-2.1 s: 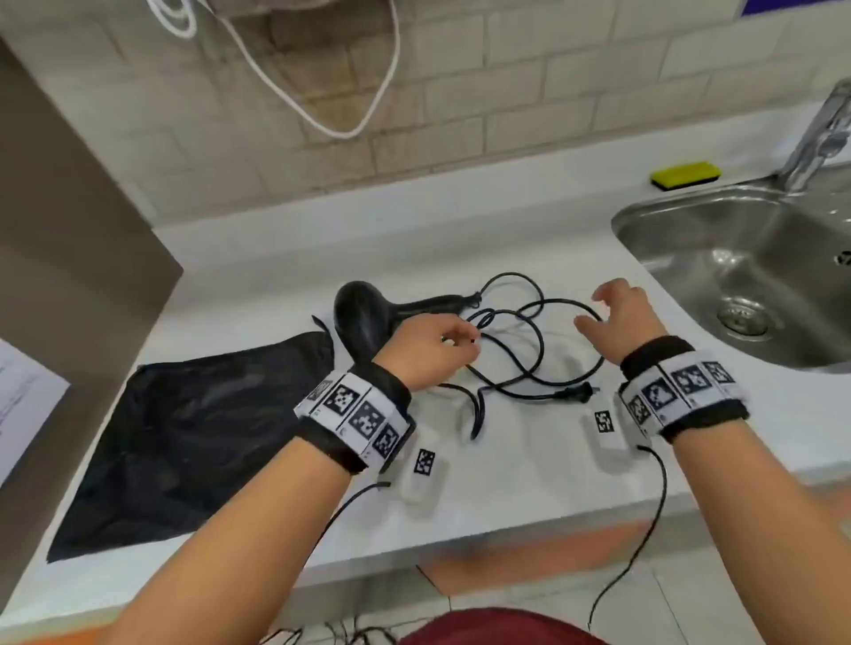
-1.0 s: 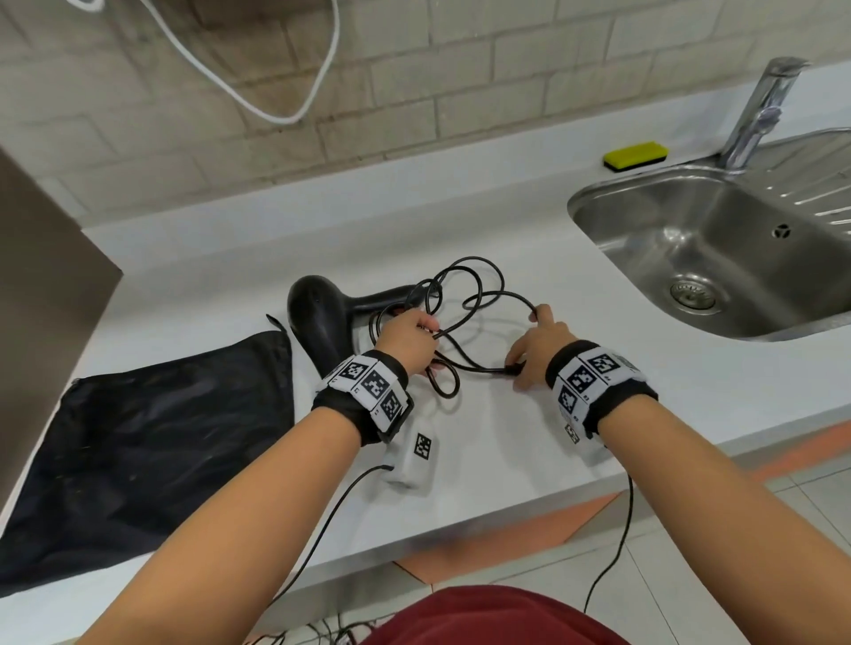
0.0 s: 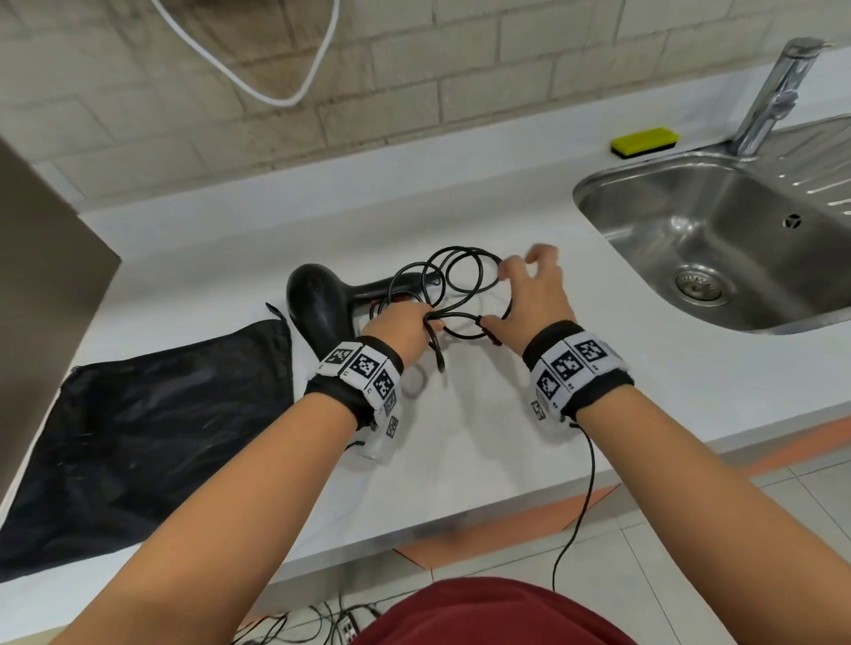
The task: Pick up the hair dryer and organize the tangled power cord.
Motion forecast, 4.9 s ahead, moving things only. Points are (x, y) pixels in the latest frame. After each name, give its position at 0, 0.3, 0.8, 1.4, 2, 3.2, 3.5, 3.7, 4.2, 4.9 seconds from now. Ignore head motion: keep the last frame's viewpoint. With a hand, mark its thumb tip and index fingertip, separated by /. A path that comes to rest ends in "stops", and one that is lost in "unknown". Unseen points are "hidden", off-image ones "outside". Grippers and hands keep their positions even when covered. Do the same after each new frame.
black hair dryer: (323, 303) (323, 303) (323, 303) (323, 303) (323, 303) (350, 319) (354, 313) (344, 322) (315, 327) (319, 338)
black power cord: (455, 290) (462, 296) (437, 342) (426, 347) (461, 357) (452, 354) (457, 354) (465, 364) (451, 368) (437, 364)
left hand: (437, 316)/(438, 324) (429, 309)/(426, 313) (374, 252)/(385, 258) (381, 309)/(384, 323) (404, 325)/(405, 344) (379, 285)/(374, 276) (372, 280)/(365, 263) (361, 285)/(351, 259) (351, 166)/(364, 165) (313, 135)/(347, 130)
right hand: (489, 313)/(496, 275) (474, 309)/(473, 311) (489, 294)/(479, 272) (453, 349)/(429, 336) (486, 316)/(476, 295) (459, 242)/(444, 199) (401, 219)/(400, 188) (380, 215)/(376, 190) (339, 221)/(326, 196) (372, 264)/(379, 253)

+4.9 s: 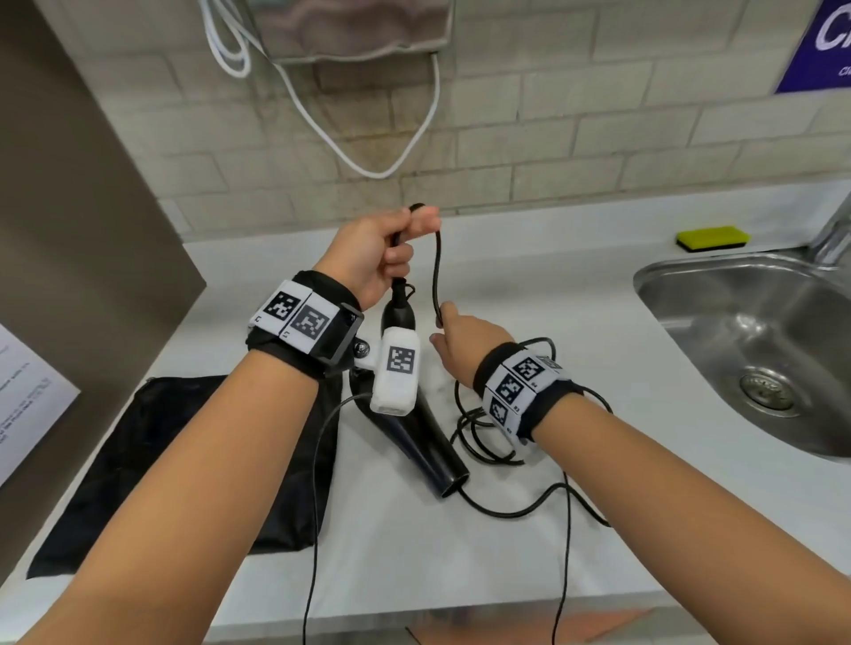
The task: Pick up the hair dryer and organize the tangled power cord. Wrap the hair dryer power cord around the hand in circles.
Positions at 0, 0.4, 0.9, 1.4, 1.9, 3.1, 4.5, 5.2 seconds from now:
black power cord: (485, 439) (493, 412) (501, 412) (490, 402) (492, 401) (439, 299) (423, 260) (420, 263)
left hand: (406, 216)/(436, 214) (396, 209)/(399, 201) (416, 168)/(477, 239) (412, 197)/(453, 229) (426, 197)/(441, 238) (413, 205)/(412, 196) (410, 209)/(417, 244) (413, 214)/(409, 244)
right hand: (435, 329)/(442, 319) (464, 320)/(444, 321) (420, 212)/(430, 189) (477, 221)/(461, 207) (474, 205)/(460, 218) (450, 322)/(431, 296) (439, 216)/(440, 256) (437, 200)/(433, 237)

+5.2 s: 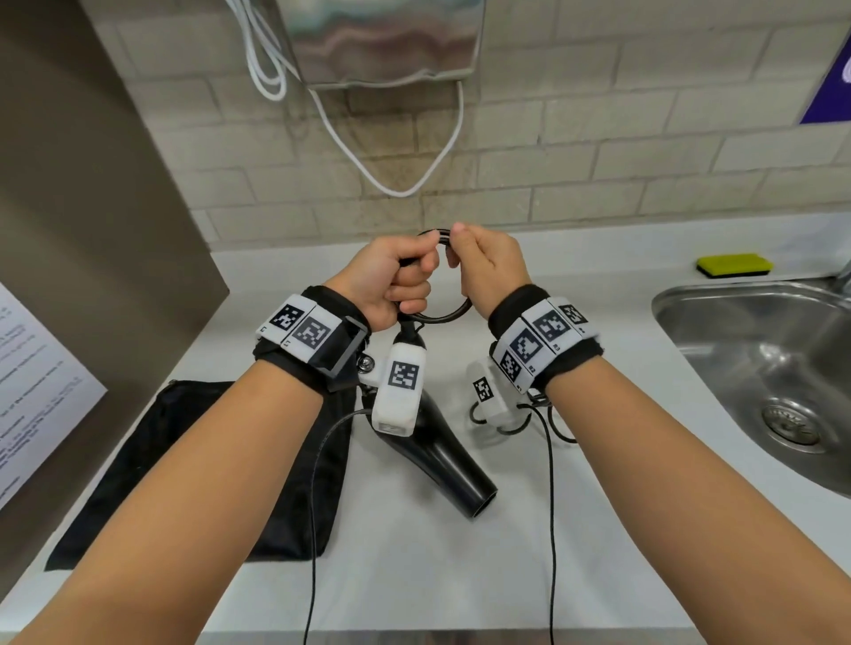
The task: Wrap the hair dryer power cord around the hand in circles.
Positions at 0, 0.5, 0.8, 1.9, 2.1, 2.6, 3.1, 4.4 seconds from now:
black hair dryer: (423, 435) (417, 416) (420, 424) (433, 434) (435, 432) (437, 424) (431, 425) (443, 426)
black power cord: (439, 282) (406, 263) (408, 278) (456, 291) (460, 285) (445, 278) (440, 279) (464, 288)
left hand: (434, 235)/(430, 264) (362, 221)/(407, 218) (396, 219)/(418, 224) (446, 228)/(465, 277) (435, 214)/(447, 266) (410, 213)/(425, 256) (402, 214)/(422, 257) (441, 219)/(443, 266)
right hand: (457, 221)/(453, 258) (473, 348)/(459, 332) (457, 358)/(440, 331) (472, 250)/(470, 280) (477, 310)/(471, 313) (551, 346)/(526, 338) (543, 349)/(525, 376) (522, 277)/(507, 268)

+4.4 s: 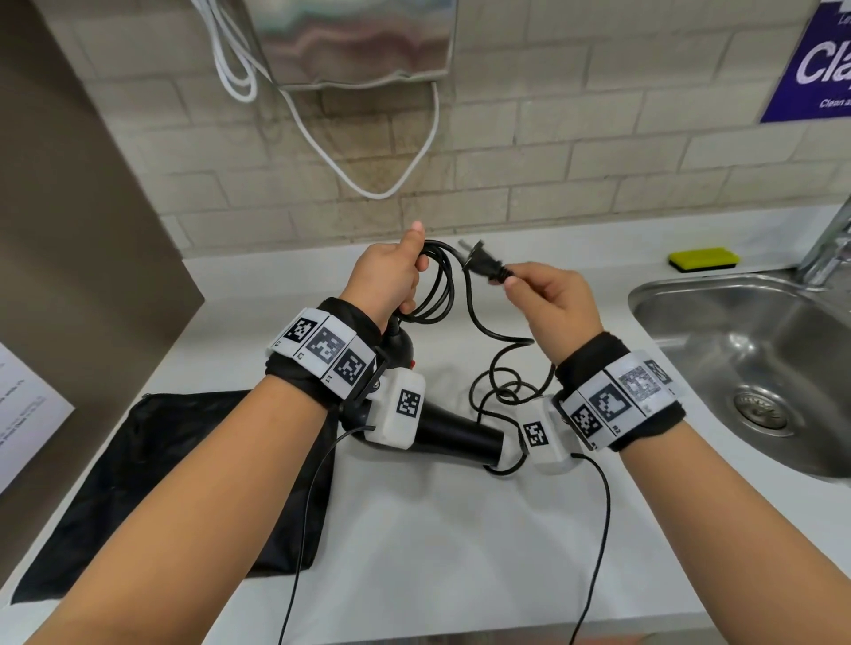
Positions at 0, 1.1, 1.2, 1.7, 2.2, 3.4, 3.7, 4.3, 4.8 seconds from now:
black power cord: (445, 290) (457, 306) (459, 307) (455, 304) (449, 305) (438, 309) (448, 306) (453, 307) (454, 319)
left hand: (420, 221)/(424, 268) (451, 246)/(435, 292) (452, 249)/(433, 293) (430, 238)/(422, 287) (428, 238)/(421, 285) (418, 241)/(413, 288) (429, 253)/(417, 295) (444, 252)/(463, 277) (422, 234)/(397, 271)
right hand: (503, 277)/(487, 269) (485, 295)/(446, 288) (507, 273)/(479, 266) (561, 352)/(558, 357) (459, 300)/(427, 273) (448, 310)/(418, 304) (452, 252)/(428, 242) (508, 212)/(498, 212) (538, 385)/(539, 384)

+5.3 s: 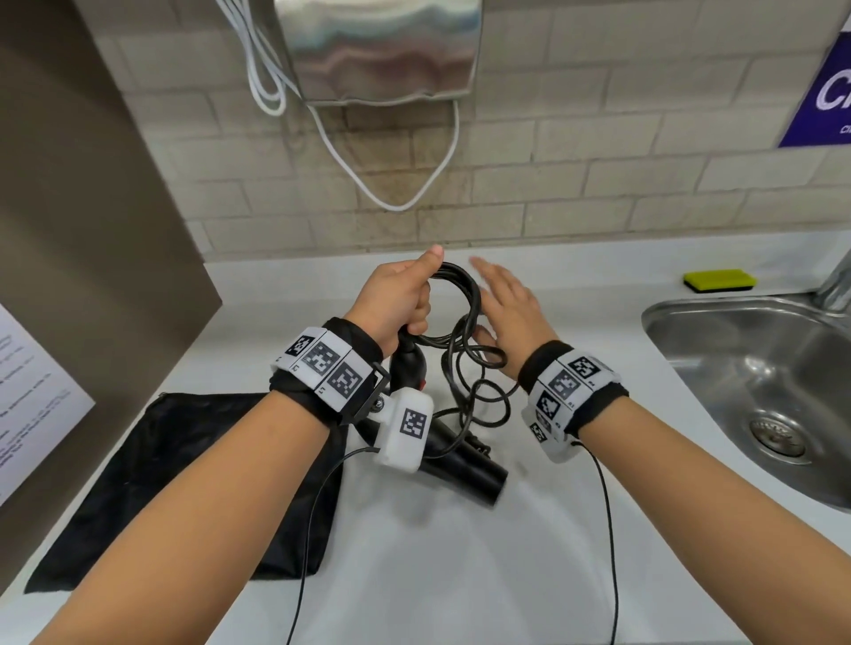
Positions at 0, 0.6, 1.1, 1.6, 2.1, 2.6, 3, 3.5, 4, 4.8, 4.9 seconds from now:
black power cord: (461, 332) (464, 333) (469, 320) (469, 315) (466, 303) (449, 293) (451, 291) (452, 288) (449, 287) (464, 298) (458, 305)
left hand: (440, 248)/(418, 279) (441, 262)/(422, 291) (470, 268)/(456, 284) (447, 302)/(461, 277) (444, 238)/(457, 276) (414, 238)/(450, 266) (416, 240)/(451, 269) (420, 243)/(446, 272) (416, 247)/(447, 267) (428, 245)/(443, 268) (432, 244)/(449, 267)
right hand: (472, 320)/(457, 274) (500, 249)/(490, 256) (525, 397)/(522, 395) (505, 358)/(494, 311) (493, 286)/(497, 301) (466, 270)/(475, 279) (431, 305)/(462, 287) (434, 317)/(451, 288) (432, 331)/(428, 271) (490, 276)/(498, 262) (474, 286)/(471, 276)

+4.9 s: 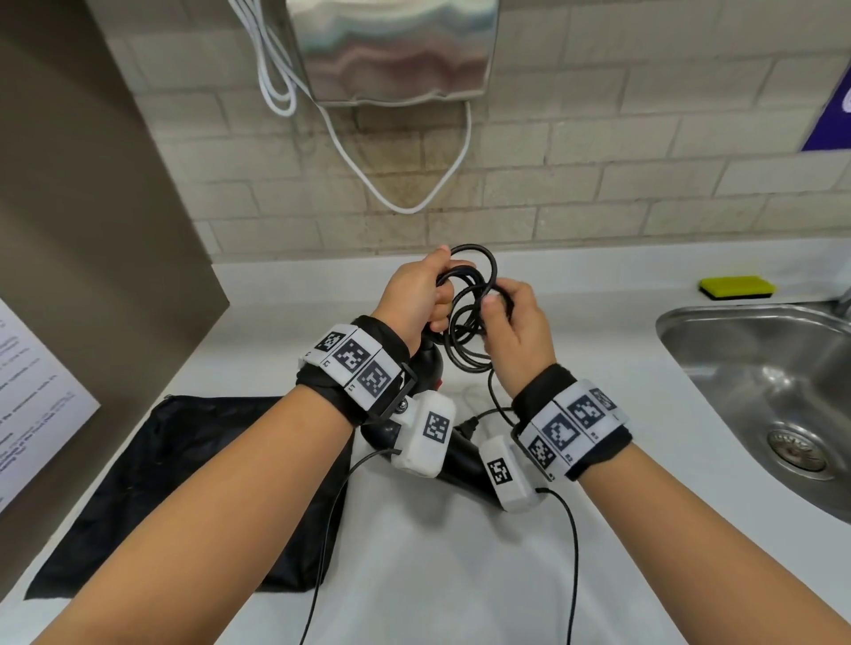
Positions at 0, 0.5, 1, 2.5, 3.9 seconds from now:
black hair dryer: (452, 455) (446, 455) (446, 452) (433, 457) (430, 453)
left hand: (444, 248)/(462, 273) (446, 249)/(474, 275) (436, 245)/(456, 269) (434, 263)/(465, 273) (439, 283)/(458, 287)
right hand: (487, 292)/(483, 282) (466, 274)/(489, 306) (472, 314)/(476, 277) (553, 358)/(551, 375) (485, 327)/(488, 335)

